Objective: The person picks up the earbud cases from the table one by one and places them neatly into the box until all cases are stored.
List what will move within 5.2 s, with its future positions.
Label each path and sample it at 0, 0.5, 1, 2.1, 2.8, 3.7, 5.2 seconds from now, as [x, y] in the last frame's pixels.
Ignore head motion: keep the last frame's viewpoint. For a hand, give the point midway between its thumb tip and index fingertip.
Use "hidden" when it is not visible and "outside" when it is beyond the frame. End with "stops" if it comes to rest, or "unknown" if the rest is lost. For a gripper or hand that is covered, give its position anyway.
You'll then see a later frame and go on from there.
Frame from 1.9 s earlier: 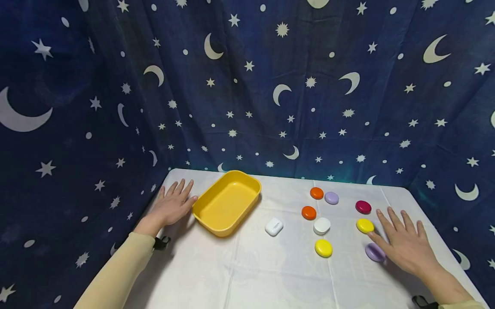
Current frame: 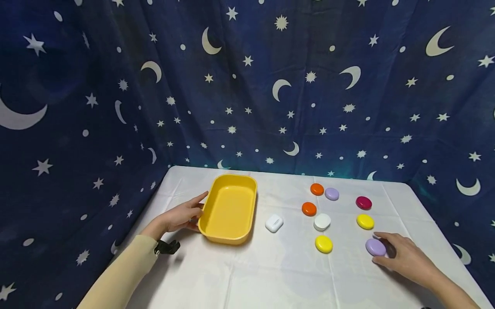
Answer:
yellow plastic box: [229, 209] [230, 221] stops
lavender round earbud case: [376, 247] [376, 247] [376, 247] [375, 247] [364, 229] [269, 202] [235, 218]
left hand: [206, 205] [207, 216] [210, 210] stops
right hand: [377, 248] [377, 249] [378, 249] [378, 248] [366, 231] [271, 205] [242, 209]

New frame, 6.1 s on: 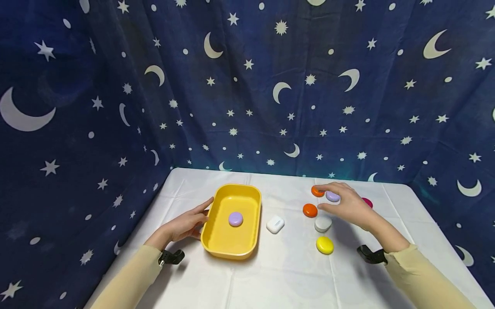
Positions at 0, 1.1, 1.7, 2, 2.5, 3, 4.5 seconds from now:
right hand: [319, 198] [376, 221] [378, 225] [377, 225] [373, 225] [371, 224] [368, 220]

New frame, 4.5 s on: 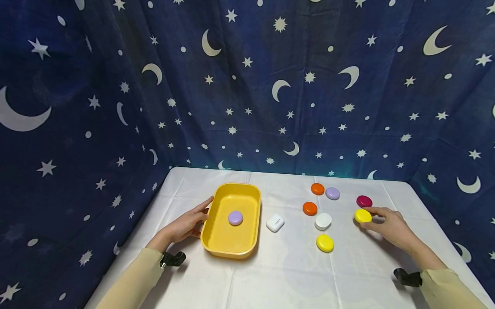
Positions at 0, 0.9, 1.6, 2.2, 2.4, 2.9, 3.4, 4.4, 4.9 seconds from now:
yellow round earbud case: [363, 216] [284, 202] [244, 219] [246, 227] stops
right hand: [367, 218] [286, 204] [246, 223] [247, 221] [250, 215] [266, 207] [299, 206] [329, 225] [330, 239]

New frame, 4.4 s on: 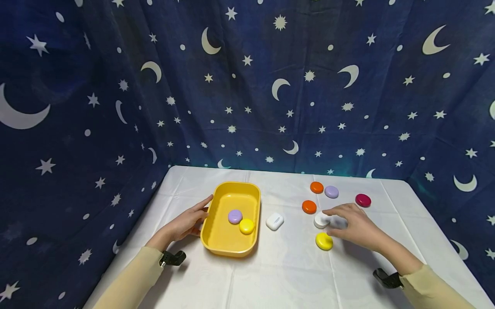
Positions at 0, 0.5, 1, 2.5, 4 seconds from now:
yellow round earbud case: [324, 241] [324, 241] [324, 241] [324, 240] [255, 204]
right hand: [328, 224] [330, 238] [327, 241] [326, 244] [256, 206]

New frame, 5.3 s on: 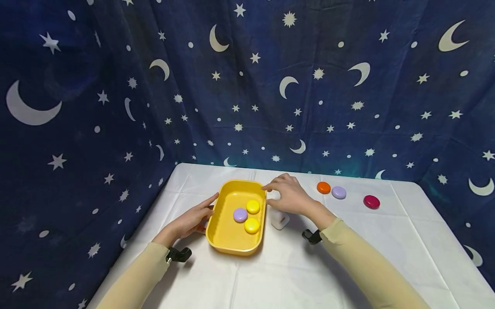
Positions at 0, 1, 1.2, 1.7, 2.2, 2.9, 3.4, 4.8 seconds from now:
white oval earbud case: [329, 220] [329, 220] [329, 220] [329, 220] [329, 220] [329, 225] [329, 225] [257, 201]
right hand: [267, 196] [316, 201] [322, 206] [334, 212] [335, 217] [332, 229] [332, 228] [259, 204]

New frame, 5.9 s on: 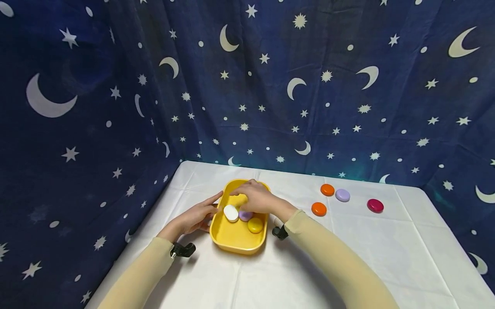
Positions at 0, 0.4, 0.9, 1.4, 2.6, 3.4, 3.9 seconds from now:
right hand: [236, 203] [239, 202] [269, 195] [297, 195] [381, 192] [382, 203] [383, 208]

